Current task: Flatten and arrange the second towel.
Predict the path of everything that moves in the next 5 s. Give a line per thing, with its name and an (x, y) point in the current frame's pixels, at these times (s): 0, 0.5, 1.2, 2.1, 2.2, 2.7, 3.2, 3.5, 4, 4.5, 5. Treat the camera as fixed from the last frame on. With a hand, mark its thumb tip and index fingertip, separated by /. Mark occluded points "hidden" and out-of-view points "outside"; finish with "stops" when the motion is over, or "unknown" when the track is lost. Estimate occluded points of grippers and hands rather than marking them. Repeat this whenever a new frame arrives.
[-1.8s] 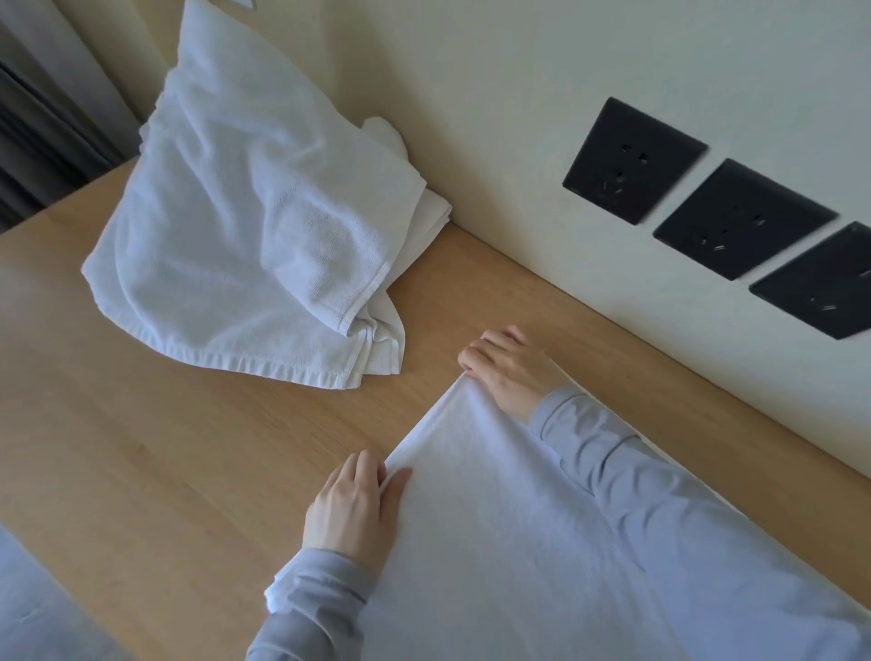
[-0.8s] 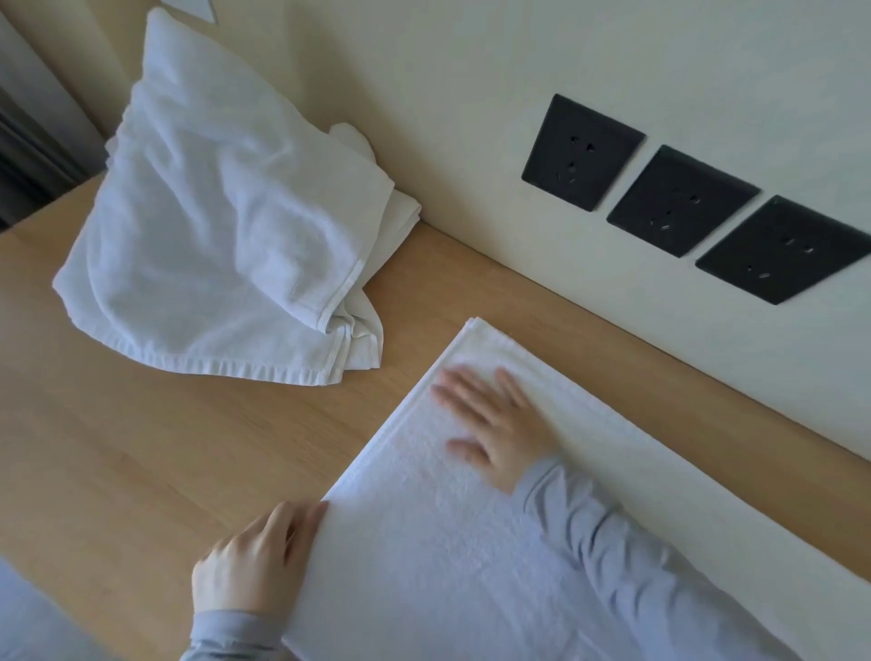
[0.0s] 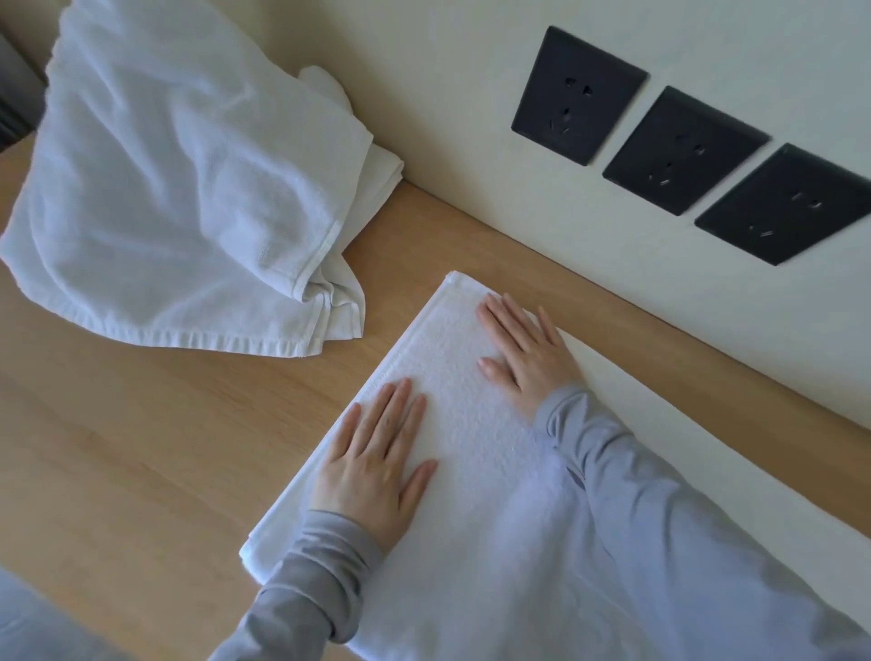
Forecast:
white towel with embossed hotel logo: (599, 559) (599, 559) (599, 559) (599, 559) (599, 559) (599, 559) (599, 559) (629, 550) (667, 579) (654, 571) (664, 577)
left hand: (429, 456)/(412, 399) (415, 446)/(405, 388) (521, 495)/(499, 433) (400, 496)/(395, 434) (399, 500)/(397, 434) (579, 512)/(553, 443) (668, 538)/(631, 469) (638, 525)/(624, 460) (612, 522)/(606, 460) (650, 533)/(633, 466) outside
right hand: (484, 358)/(483, 309) (519, 454)/(520, 398) (510, 551)/(513, 490) (404, 562)/(427, 497) (460, 593)/(480, 526) (659, 602)/(682, 563) outside outside outside outside outside

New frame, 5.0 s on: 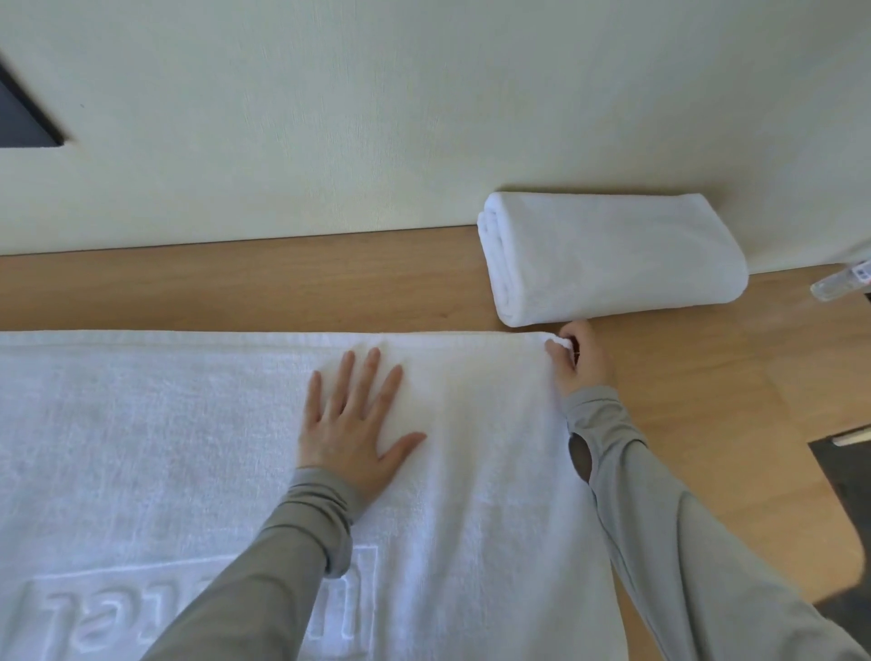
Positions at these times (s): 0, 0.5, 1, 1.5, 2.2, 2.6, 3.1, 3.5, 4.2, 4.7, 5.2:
white towel with embossed hotel logo: (218, 484) (229, 478) (230, 494) (231, 491) (240, 490) (228, 488) stops
left hand: (417, 429)/(393, 357) (448, 414)/(398, 349) (448, 414)/(399, 351) (445, 413)/(399, 351) (446, 417)/(401, 354) (444, 416)/(401, 354) (424, 404)/(401, 357) stops
right hand: (553, 342)/(557, 347) (530, 343)/(539, 340) (556, 461)/(571, 458) (579, 472)/(595, 485) (610, 570)/(615, 588) (442, 546)/(456, 498) (553, 552)/(582, 501) (530, 436)/(545, 387) (533, 361)/(533, 332) (538, 502)/(556, 446) (579, 567)/(583, 503)

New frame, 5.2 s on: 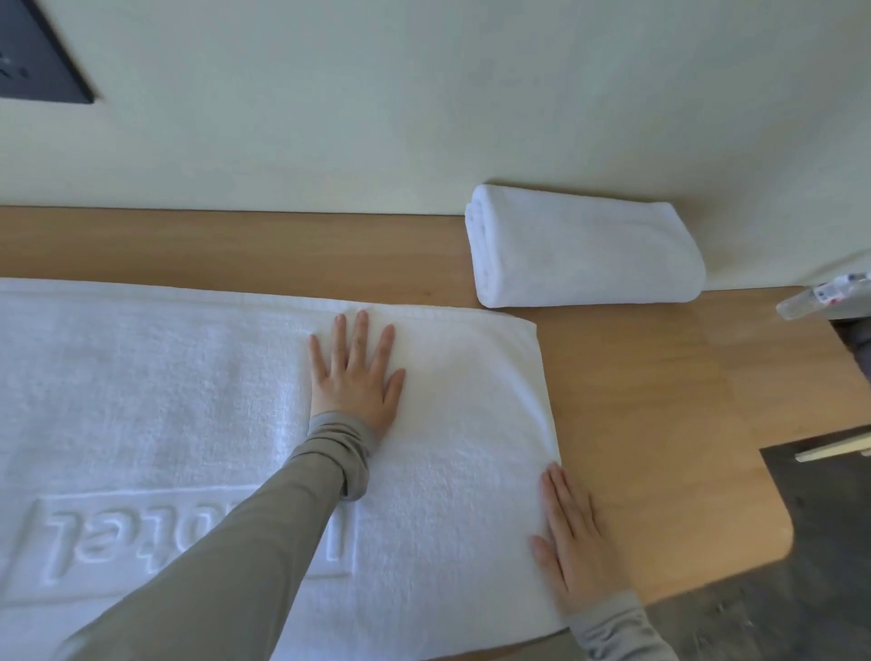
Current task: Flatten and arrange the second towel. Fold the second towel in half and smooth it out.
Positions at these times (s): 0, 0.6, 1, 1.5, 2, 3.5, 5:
white towel with embossed hotel logo: (204, 429) (208, 441) (223, 448) (247, 451) (235, 473) outside outside
left hand: (398, 368)/(385, 321) (355, 416)/(342, 393) (419, 537)/(352, 571) (516, 581)/(502, 614) (487, 628)/outside outside outside
right hand: (532, 517)/(542, 465) (518, 329)/(521, 317) (506, 332)/(507, 337) (511, 327)/(499, 318) (488, 277)/(491, 284) outside outside

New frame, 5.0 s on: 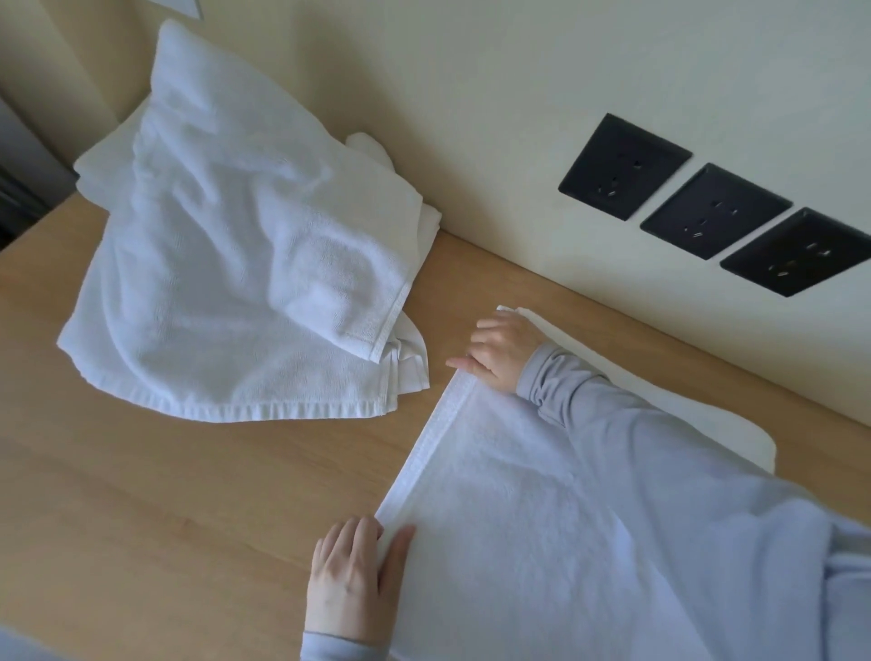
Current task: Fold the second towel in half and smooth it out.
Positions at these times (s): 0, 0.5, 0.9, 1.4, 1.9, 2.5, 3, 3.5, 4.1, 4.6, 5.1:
white towel with embossed hotel logo: (572, 525) (565, 517) (568, 508) (558, 510) (559, 522) (559, 522) (559, 522) (559, 522) (559, 522) (559, 522) (568, 531)
left hand: (401, 512)/(374, 553) (384, 514)/(372, 559) (385, 533)/(376, 546) (385, 528)/(368, 559) (476, 535)/(439, 472) (477, 532)/(440, 469) (476, 534)/(439, 467) (513, 543)/(465, 470) outside/(636, 600) outside/(642, 603) (470, 648)/outside
right hand: (456, 360)/(498, 364) (459, 310)/(501, 333) (484, 286)/(503, 309) (483, 292)/(507, 310) (503, 396)/(491, 351) (596, 454)/(590, 399) (557, 573)/(540, 500) (684, 482)/(682, 431) (691, 473)/(673, 420) (716, 515)/(691, 459) (610, 389)/(616, 367)

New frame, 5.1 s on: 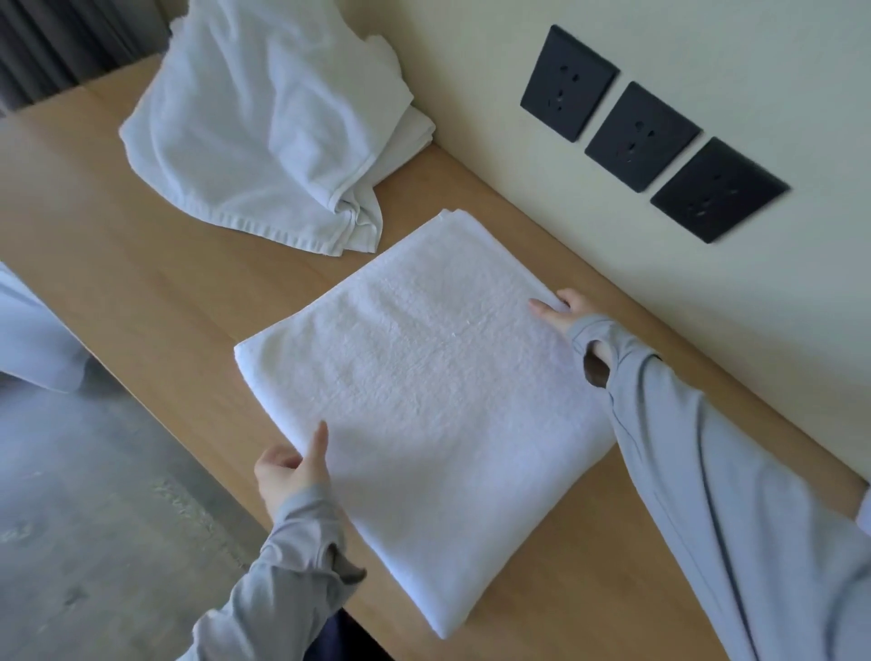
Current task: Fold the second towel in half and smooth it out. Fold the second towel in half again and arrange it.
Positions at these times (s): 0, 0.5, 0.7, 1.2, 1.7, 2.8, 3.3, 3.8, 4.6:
white towel with embossed hotel logo: (442, 388) (443, 393) (476, 400) (511, 419) (511, 419) (546, 406) (567, 346) (545, 343) (566, 332)
left hand: (322, 422)/(309, 458) (326, 403)/(322, 428) (357, 332)/(332, 362) (485, 366)/(480, 317) (451, 369)/(451, 316) (418, 354)/(402, 344) (512, 232)/(461, 220) (498, 223)/(456, 236) (593, 298)/(618, 261)
right hand: (527, 298)/(551, 296) (524, 307)/(567, 317) (604, 359)/(639, 396) (599, 448)/(633, 435) (588, 461)/(626, 433) (650, 540)/(648, 510) (697, 347)/(712, 358) (682, 343)/(696, 352) (591, 313)/(612, 283)

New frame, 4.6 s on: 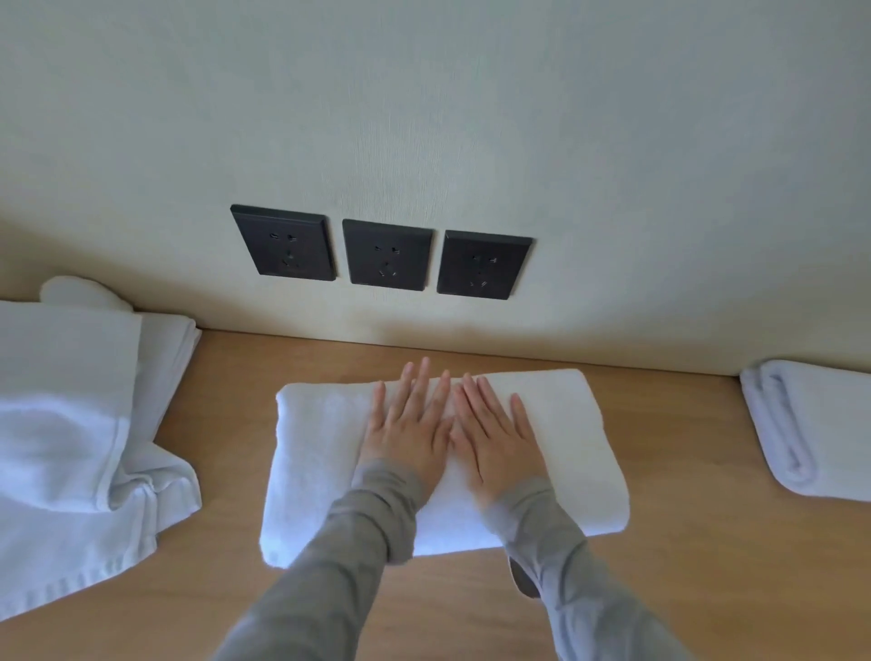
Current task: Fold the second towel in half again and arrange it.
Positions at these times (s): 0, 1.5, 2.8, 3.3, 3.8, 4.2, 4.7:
white towel with embossed hotel logo: (446, 461) (444, 467) (437, 460) (545, 475) outside outside outside
left hand: (448, 412)/(446, 363) (300, 448)/(290, 477) (356, 465)/(366, 484) (451, 464)/(455, 472) outside outside outside
right hand: (456, 427)/(456, 381) (580, 445)/(593, 453) unknown

